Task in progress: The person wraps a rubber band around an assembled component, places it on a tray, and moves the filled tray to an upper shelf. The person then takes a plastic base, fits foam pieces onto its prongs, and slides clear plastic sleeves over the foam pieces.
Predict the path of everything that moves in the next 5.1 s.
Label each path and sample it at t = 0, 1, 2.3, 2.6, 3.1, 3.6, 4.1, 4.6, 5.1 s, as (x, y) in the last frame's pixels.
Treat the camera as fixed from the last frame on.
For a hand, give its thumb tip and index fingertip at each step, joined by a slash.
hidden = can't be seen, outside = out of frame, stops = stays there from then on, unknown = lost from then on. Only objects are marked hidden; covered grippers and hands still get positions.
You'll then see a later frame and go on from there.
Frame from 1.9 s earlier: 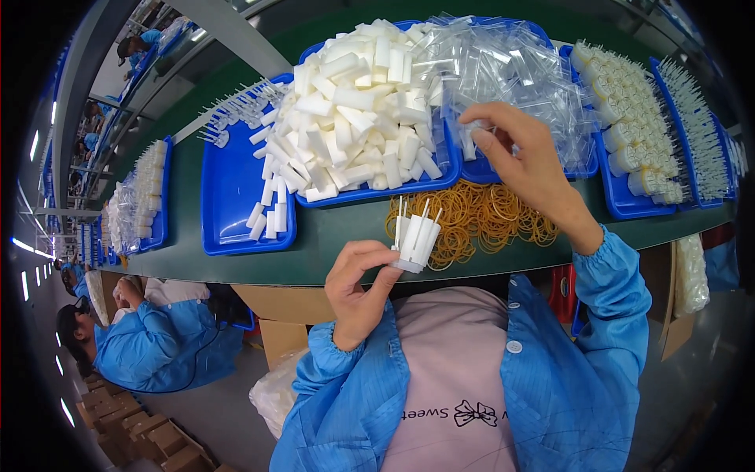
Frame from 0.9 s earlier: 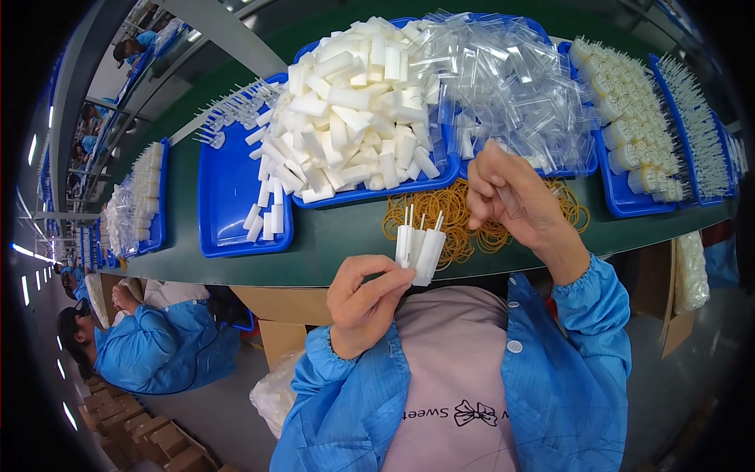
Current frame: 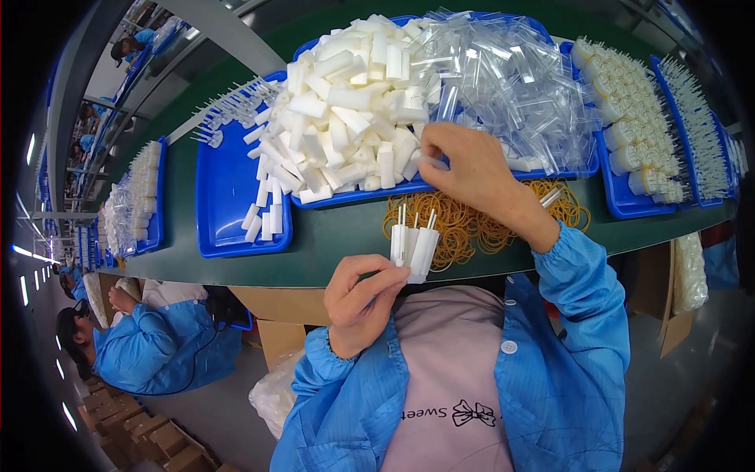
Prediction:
white foam piece: (421, 133) (419, 224) (430, 251) (426, 249) hidden hidden hidden hidden hidden
left hand: (400, 280)/(401, 269) (400, 279)/(411, 269) (413, 273)/(389, 234) (409, 282)/(385, 236) (420, 264)/(392, 221) (415, 268)/(407, 231) (411, 270)/(401, 234) (409, 274)/(398, 240) (409, 277)/(396, 242)
right hand: (422, 161)/(428, 146) (419, 195)/(416, 201) (445, 241)/(432, 236) (439, 253)/(426, 245) (425, 231)/(411, 205) (486, 190)/(484, 127) (448, 220)/(444, 158) (446, 231)/(459, 162) (437, 237)/(445, 171)

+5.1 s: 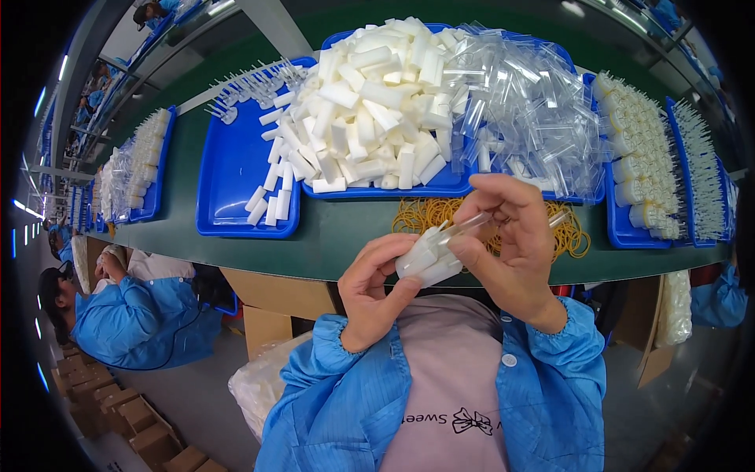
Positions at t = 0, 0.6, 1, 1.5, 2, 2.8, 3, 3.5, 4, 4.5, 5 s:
white pronged plastic base with foam pieces: (427, 260) (422, 256) (422, 258) (423, 255) (425, 251) (428, 251) (434, 241) (440, 245) (451, 251) (446, 246) (430, 230)
clear plastic sleeve: (466, 227) (457, 250) (463, 250) (463, 244) (462, 242) (462, 240) (466, 235) (459, 252) (457, 259) (452, 256) hidden
left hand: (418, 279)/(410, 243) (414, 278)/(408, 253) (412, 277)/(410, 254) (411, 271)/(411, 248) (414, 267)/(417, 244) (417, 264)/(419, 243) (410, 259)/(393, 213) (426, 270)/(413, 233) (439, 280)/(429, 241) (433, 273)/(424, 230) (412, 252)/(406, 215)
right hand: (456, 242)/(475, 180) (470, 262)/(470, 210) (465, 263)/(463, 221) (467, 253)/(471, 215) (477, 236)/(478, 221) (478, 233)/(479, 223) (496, 222)/(496, 215) (483, 250)/(486, 235) (478, 263)/(483, 247) (481, 254)/(479, 231) (557, 234)/(553, 222)

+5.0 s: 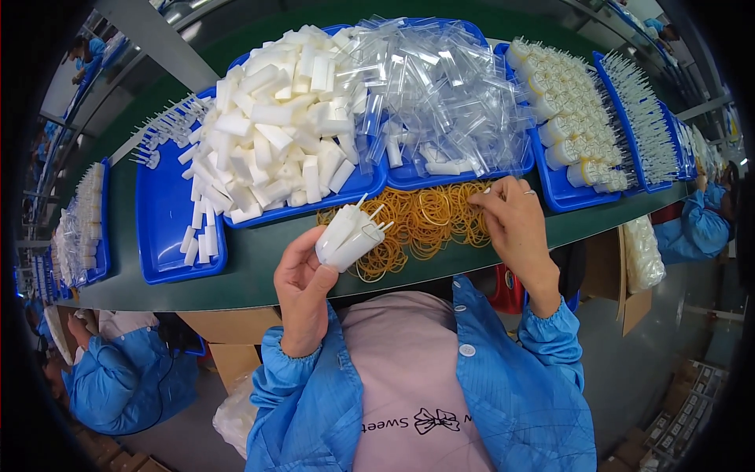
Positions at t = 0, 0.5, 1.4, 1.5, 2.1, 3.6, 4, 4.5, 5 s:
white pronged plastic base with foam pieces: (347, 238) (345, 240) (376, 258) (376, 258) (392, 269) (392, 259) (361, 239) (352, 238) (353, 242)
clear plastic sleeve: (484, 195) (492, 200) (427, 229) (426, 229) (425, 238) (401, 265) (369, 246) hidden hidden
clear plastic sleeve: hidden hidden hidden hidden hidden hidden hidden (396, 137) (407, 190)
left hand: (332, 265)/(322, 227) (331, 267)/(321, 228) (371, 292)/(352, 248) (371, 292)/(352, 248) (386, 306)/(378, 263) (382, 284)/(371, 242) (343, 263)/(336, 226) (332, 262)/(326, 227) (346, 276)/(321, 238)
right hand: (489, 212)/(481, 201) (486, 206)/(491, 188) (427, 242)/(438, 205) (424, 245)/(436, 208) (424, 254)/(431, 211) (419, 265)/(421, 246) (416, 189)/(394, 174) (397, 156)/(385, 146) (406, 189)/(412, 157)

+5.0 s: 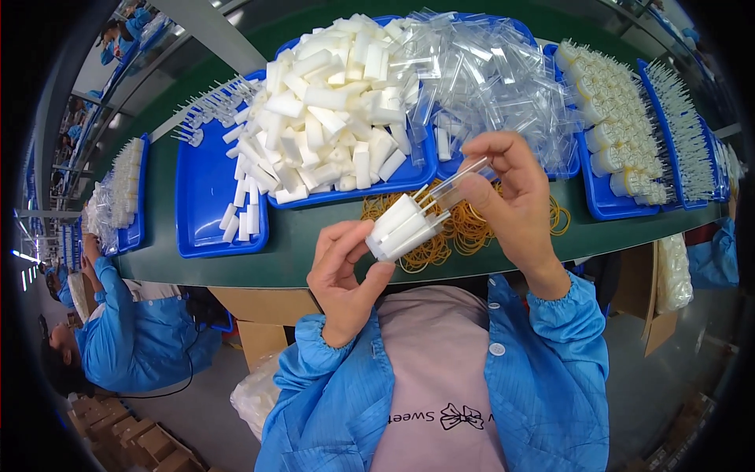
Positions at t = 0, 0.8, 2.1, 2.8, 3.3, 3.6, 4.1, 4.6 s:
white pronged plastic base with foam pieces: (399, 230) (414, 231) (411, 253) (422, 218) (414, 212) (428, 226) (429, 230) (402, 198)
clear plastic sleeve: (459, 183) (450, 196) (432, 237) (466, 193) (460, 204) (446, 228) (442, 239) hidden
left hand: (389, 263)/(367, 223) (403, 264)/(404, 221) (403, 244)/(400, 229) (401, 229)/(399, 206) (406, 243)/(381, 206) (420, 255)/(398, 223) (426, 261)/(402, 228) (393, 225)/(376, 200)
right hand: (458, 181)/(466, 150) (449, 201)/(459, 175) (433, 245)/(451, 223) (467, 191)/(472, 169) (484, 192)/(483, 179) (466, 211)/(467, 202) (460, 225)/(464, 215) (453, 164)/(444, 146)

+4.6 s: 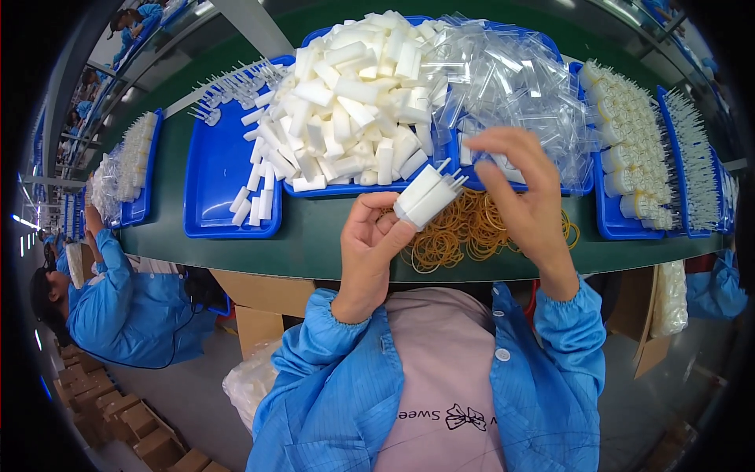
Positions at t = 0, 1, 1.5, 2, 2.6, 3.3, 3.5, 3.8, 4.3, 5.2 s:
white pronged plastic base with foam pieces: (423, 198) (425, 211) (426, 212) (437, 219) (443, 221) (443, 229) (429, 222) (425, 222) (425, 222) (432, 213)
clear plastic sleeve: hidden (486, 161) (476, 172) (495, 177) (478, 196) (468, 213) (454, 213) (450, 212) (455, 210) (457, 204)
left hand: (412, 225)/(397, 198) (418, 247)/(392, 212) (423, 248)/(397, 197) (426, 256)/(412, 215) (429, 255)/(431, 218) (434, 256)/(431, 219) (426, 236)/(420, 214) (416, 229)/(415, 211) (420, 230)/(417, 215) (425, 225)/(414, 192)
right hand: (479, 170)/(472, 151) (506, 149)/(495, 128) (489, 174)/(490, 143) (515, 163)/(507, 154) (488, 172)/(490, 173) (476, 183)/(479, 185) (466, 186)/(473, 192) (461, 195)/(472, 198) (463, 184)/(474, 195) (476, 176)/(485, 189)

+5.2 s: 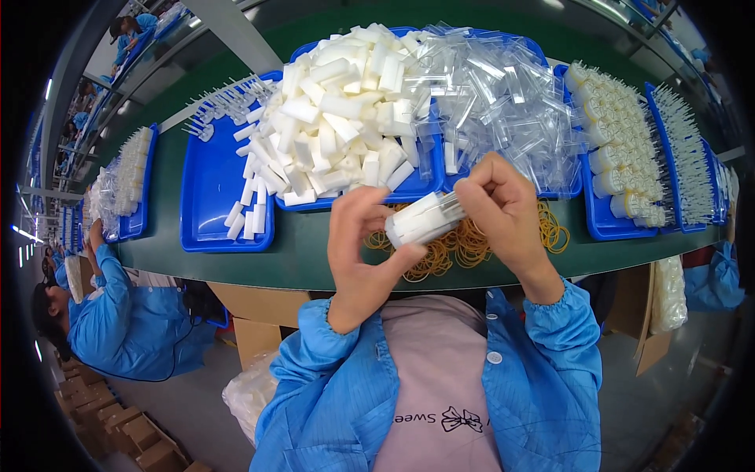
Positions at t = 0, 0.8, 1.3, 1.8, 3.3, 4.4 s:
white pronged plastic base with foam pieces: (416, 223) (412, 226) (419, 249) (393, 203) (411, 219) (440, 255)
clear plastic sleeve: (440, 214) (446, 222) (430, 263) hidden hidden hidden
clear plastic sleeve: hidden hidden (423, 139) (423, 135) (442, 181) (462, 210)
left hand: (410, 236)/(398, 204) (399, 255)/(381, 213) (409, 282)/(388, 247) (373, 228)/(369, 207) (404, 256)/(396, 208) (421, 239)/(456, 219)
right hand: (458, 185)/(468, 198) (467, 218)/(469, 203) (454, 262)/(459, 256) (431, 138)/(424, 127) (468, 175)/(457, 147) (476, 220)/(464, 175)

